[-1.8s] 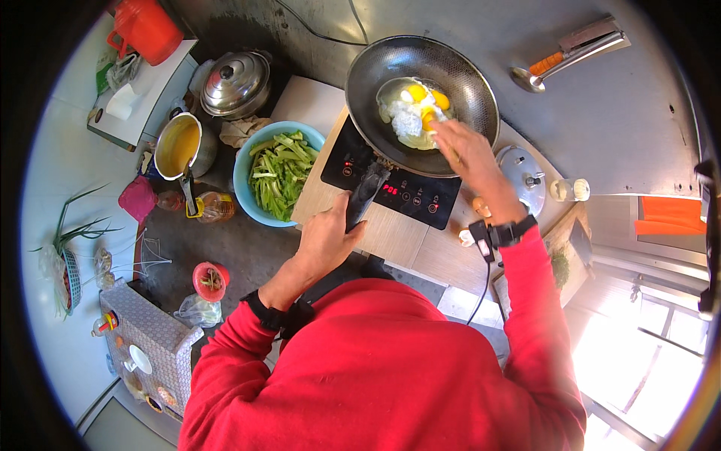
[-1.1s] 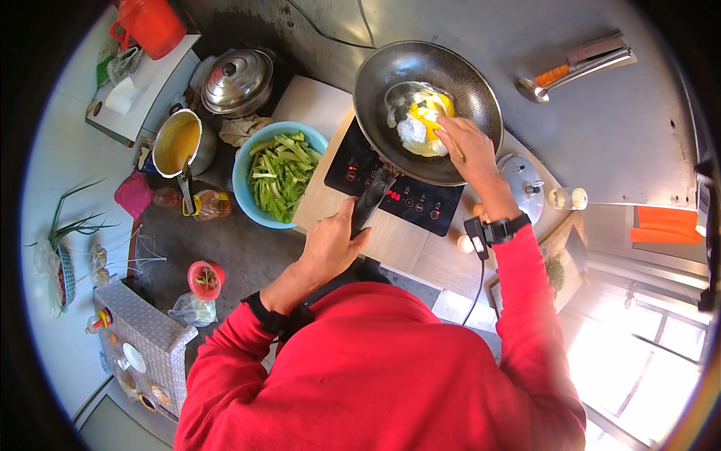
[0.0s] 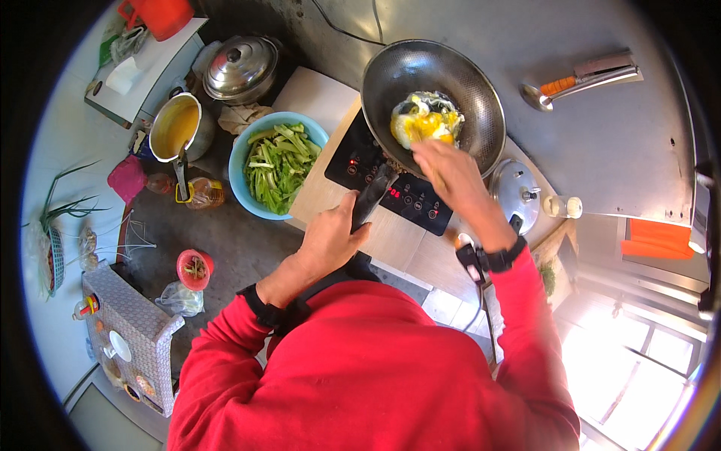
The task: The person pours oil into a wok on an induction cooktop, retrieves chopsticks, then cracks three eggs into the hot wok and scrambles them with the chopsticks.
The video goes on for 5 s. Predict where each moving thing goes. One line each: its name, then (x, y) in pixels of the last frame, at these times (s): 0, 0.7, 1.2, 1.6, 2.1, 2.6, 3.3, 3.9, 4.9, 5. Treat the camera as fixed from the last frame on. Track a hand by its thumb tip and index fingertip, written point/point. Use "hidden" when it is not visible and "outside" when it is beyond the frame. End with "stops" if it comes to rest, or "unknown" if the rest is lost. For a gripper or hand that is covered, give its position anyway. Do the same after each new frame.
pair of wooden chopsticks: (431, 167) (439, 171) (453, 138) (467, 161) (445, 146) (437, 172) (431, 149) (438, 162) (461, 159) (462, 159)
left hand: (365, 226)/(353, 197) (367, 225)/(354, 197) (367, 225)/(354, 195) (368, 226)/(355, 198) (369, 227)/(356, 197) (369, 227)/(356, 197) (369, 227)/(357, 197) (369, 227)/(357, 197) (405, 238)/(397, 230) (403, 237)/(396, 229)
right hand: (428, 152)/(426, 141) (430, 153)/(426, 143) (440, 143)/(437, 129) (459, 163)/(456, 151) (441, 146)/(438, 135) (432, 156)/(427, 145) (428, 147)/(424, 137) (434, 150)/(429, 137) (455, 159)/(453, 145) (455, 159)/(453, 146)

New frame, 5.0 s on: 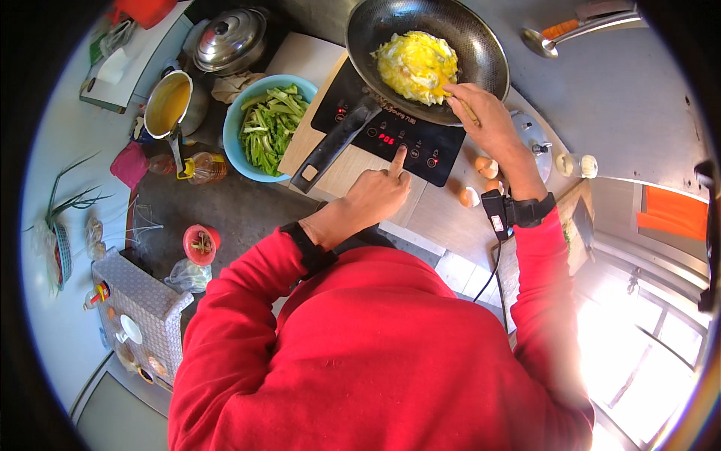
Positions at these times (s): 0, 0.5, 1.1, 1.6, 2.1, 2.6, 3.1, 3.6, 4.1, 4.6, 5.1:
pair of wooden chopsticks: (460, 101) (464, 104) (440, 117) (423, 88) (440, 76) (411, 93) (448, 76) (430, 87) (437, 82) (446, 86) (439, 90)
left hand: (402, 190)/(393, 182) (396, 186)/(391, 181) (368, 205)/(364, 195) (309, 210)/(305, 199) (300, 203)/(294, 188) (289, 190)/(281, 172) (330, 166)/(302, 135) (344, 166)/(331, 146) (330, 166)/(322, 146) (308, 167)/(291, 148) outside
right hand: (452, 102)/(450, 89) (455, 104)/(452, 92) (435, 115)/(428, 100) (422, 91)/(415, 77) (426, 82)/(425, 73) (417, 94)/(412, 82) (441, 69)/(439, 59) (428, 87)/(420, 78) (436, 79)/(429, 68) (447, 89)/(442, 76) (440, 99)/(437, 84)

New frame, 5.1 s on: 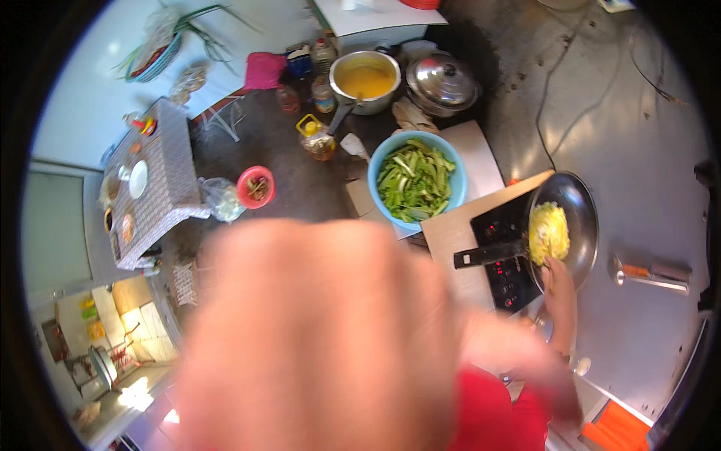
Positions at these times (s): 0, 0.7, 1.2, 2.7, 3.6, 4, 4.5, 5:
pair of wooden chopsticks: (550, 264) (547, 273) (541, 278) (559, 259) (561, 269) (542, 275) (545, 264) (560, 282)
left hand: outside/(418, 435) outside (467, 283)/(491, 240) (464, 264)/(480, 230) stops
right hand: (547, 270)/(551, 259) (542, 276)/(548, 265) (541, 278)/(543, 267) (556, 259)/(559, 249) (558, 266)/(560, 254) (542, 273)/(545, 260) (547, 266)/(547, 253) (560, 274)/(562, 266)

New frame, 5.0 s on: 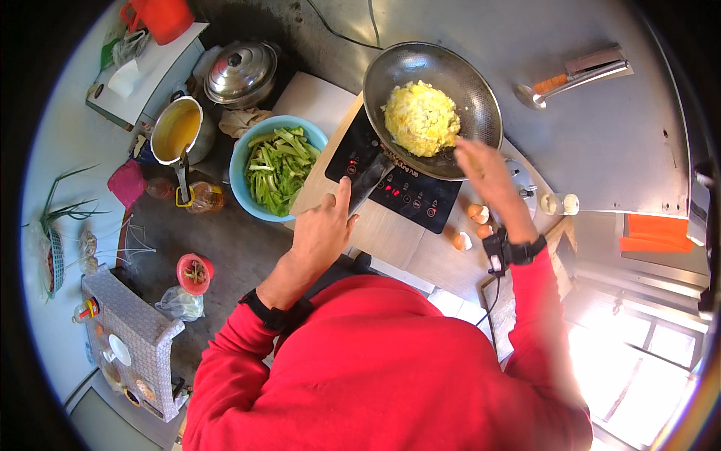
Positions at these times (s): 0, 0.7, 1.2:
pair of wooden chopsticks: (467, 156) (430, 170) (426, 161)
right hand: (460, 149)/(459, 138) (425, 168)/(418, 150) (416, 160)/(410, 143)

